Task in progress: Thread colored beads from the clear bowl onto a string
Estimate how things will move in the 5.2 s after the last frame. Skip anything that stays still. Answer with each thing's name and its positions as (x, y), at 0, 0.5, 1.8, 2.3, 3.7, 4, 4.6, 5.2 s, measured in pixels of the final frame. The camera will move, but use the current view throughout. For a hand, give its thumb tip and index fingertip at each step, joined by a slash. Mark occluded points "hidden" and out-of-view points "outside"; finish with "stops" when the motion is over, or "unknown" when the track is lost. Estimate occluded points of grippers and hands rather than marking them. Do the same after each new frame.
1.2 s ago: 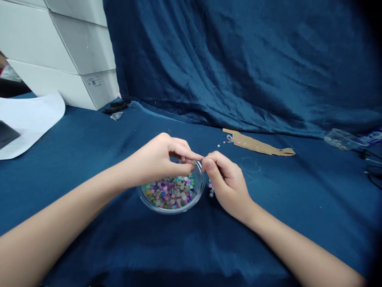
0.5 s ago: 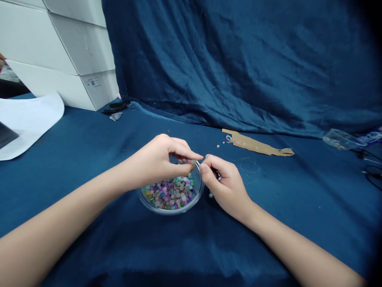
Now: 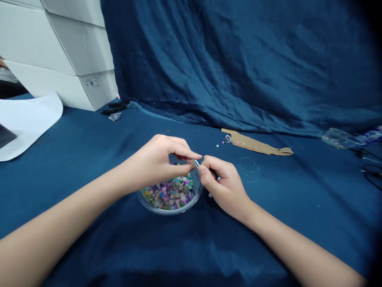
left hand: (193, 166)/(203, 162) (194, 167)/(197, 163) (196, 166)/(200, 166) (196, 161)/(203, 150) (197, 170)/(198, 165) (198, 170)/(201, 161) (201, 169)/(199, 159) (202, 176)/(199, 164)
right hand: (198, 167)/(209, 184) (202, 163)/(208, 181) (197, 163)/(204, 181) (202, 163)/(202, 179) (208, 166)/(204, 179) (211, 167)/(207, 183) (210, 167)/(209, 185) (211, 162)/(207, 179)

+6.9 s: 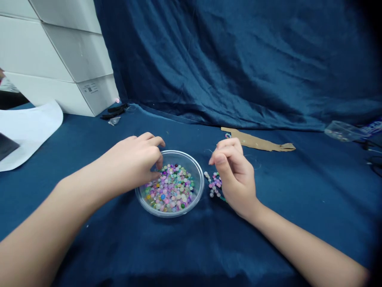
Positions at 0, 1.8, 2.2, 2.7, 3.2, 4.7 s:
clear bowl of beads: (169, 186) (165, 178) (163, 183) stops
left hand: (158, 171)/(158, 172) (160, 160)/(155, 168) (197, 167)/(195, 165) (197, 175)/(201, 166) stops
right hand: (216, 155)/(211, 168) (208, 161)/(208, 174) (204, 166)/(203, 181) (207, 166)/(204, 180) (206, 169)/(204, 182) (204, 172)/(205, 185)

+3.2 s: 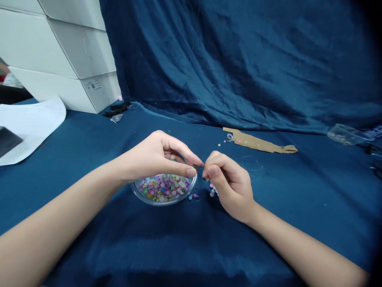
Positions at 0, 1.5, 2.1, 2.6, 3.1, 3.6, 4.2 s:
dark green bead: (195, 167) (196, 165) (196, 166) (196, 168) (195, 169) (200, 161) hidden
left hand: (198, 176)/(202, 166) (198, 175)/(203, 164) (199, 175)/(203, 167) (199, 180)/(195, 169) (198, 182)/(194, 168) (201, 167)/(202, 160) (196, 161)/(201, 158)
right hand: (207, 167)/(206, 181) (206, 171)/(206, 184) (201, 167)/(204, 183) (203, 167)/(204, 182) (198, 172)/(202, 185) (200, 163)/(200, 177) (217, 156)/(206, 171)

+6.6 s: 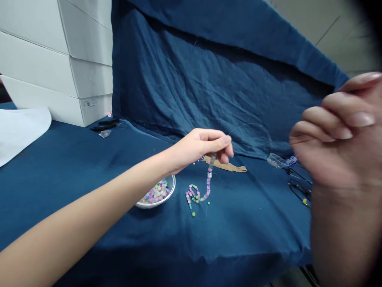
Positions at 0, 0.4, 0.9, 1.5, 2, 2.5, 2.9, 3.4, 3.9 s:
string of colored beads: (202, 191) (190, 189) (206, 185) (196, 193) (202, 190) (208, 186) (216, 188) (209, 184) (201, 186)
left hand: (238, 142)/(232, 158) (276, 77)/(267, 102) (291, 9)/(311, 54) (228, 155)/(211, 162) (223, 155)/(215, 166) (236, 132)/(220, 145) (232, 154)/(224, 168) (221, 128)/(211, 140) (214, 127)/(208, 136)
right hand: (362, 67)/(351, 85) (277, 94)/(277, 105) (276, 98)/(278, 109) (310, 111)/(314, 117) (294, 109)/(288, 118) (262, 125)/(253, 142) (286, 104)/(270, 118) (284, 113)/(274, 135) (261, 116)/(259, 128)

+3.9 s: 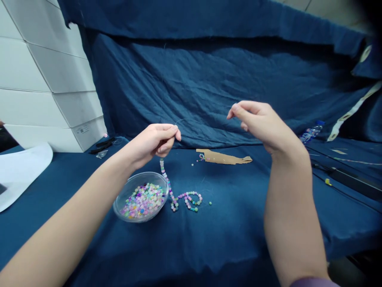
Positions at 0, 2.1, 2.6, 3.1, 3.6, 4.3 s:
string of colored beads: (179, 196) (194, 200) (199, 202) (197, 198) (200, 194) (196, 188)
left hand: (183, 130)/(179, 140) outside/(242, 20) (183, 82)/(198, 107) (203, 178)/(205, 175) (219, 170)/(217, 168) (213, 104)/(210, 110)
right hand: (231, 105)/(233, 119) (228, 102)/(209, 128) (202, 118)/(191, 132) (235, 78)/(219, 98) (250, 72)/(227, 89) (237, 90)/(234, 108)

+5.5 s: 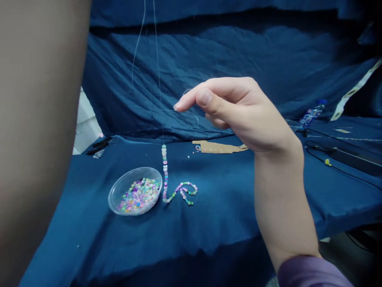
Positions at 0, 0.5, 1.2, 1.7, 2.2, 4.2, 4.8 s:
string of colored beads: (173, 190) (182, 191) (179, 186) (178, 188) (171, 190) (185, 186) (188, 185)
right hand: (190, 90)/(178, 113) (168, 103)/(170, 125) (193, 81)/(184, 97) (189, 82)/(182, 97) (317, 69)/(296, 83) (273, 142)/(264, 148) (223, 150)/(218, 156)

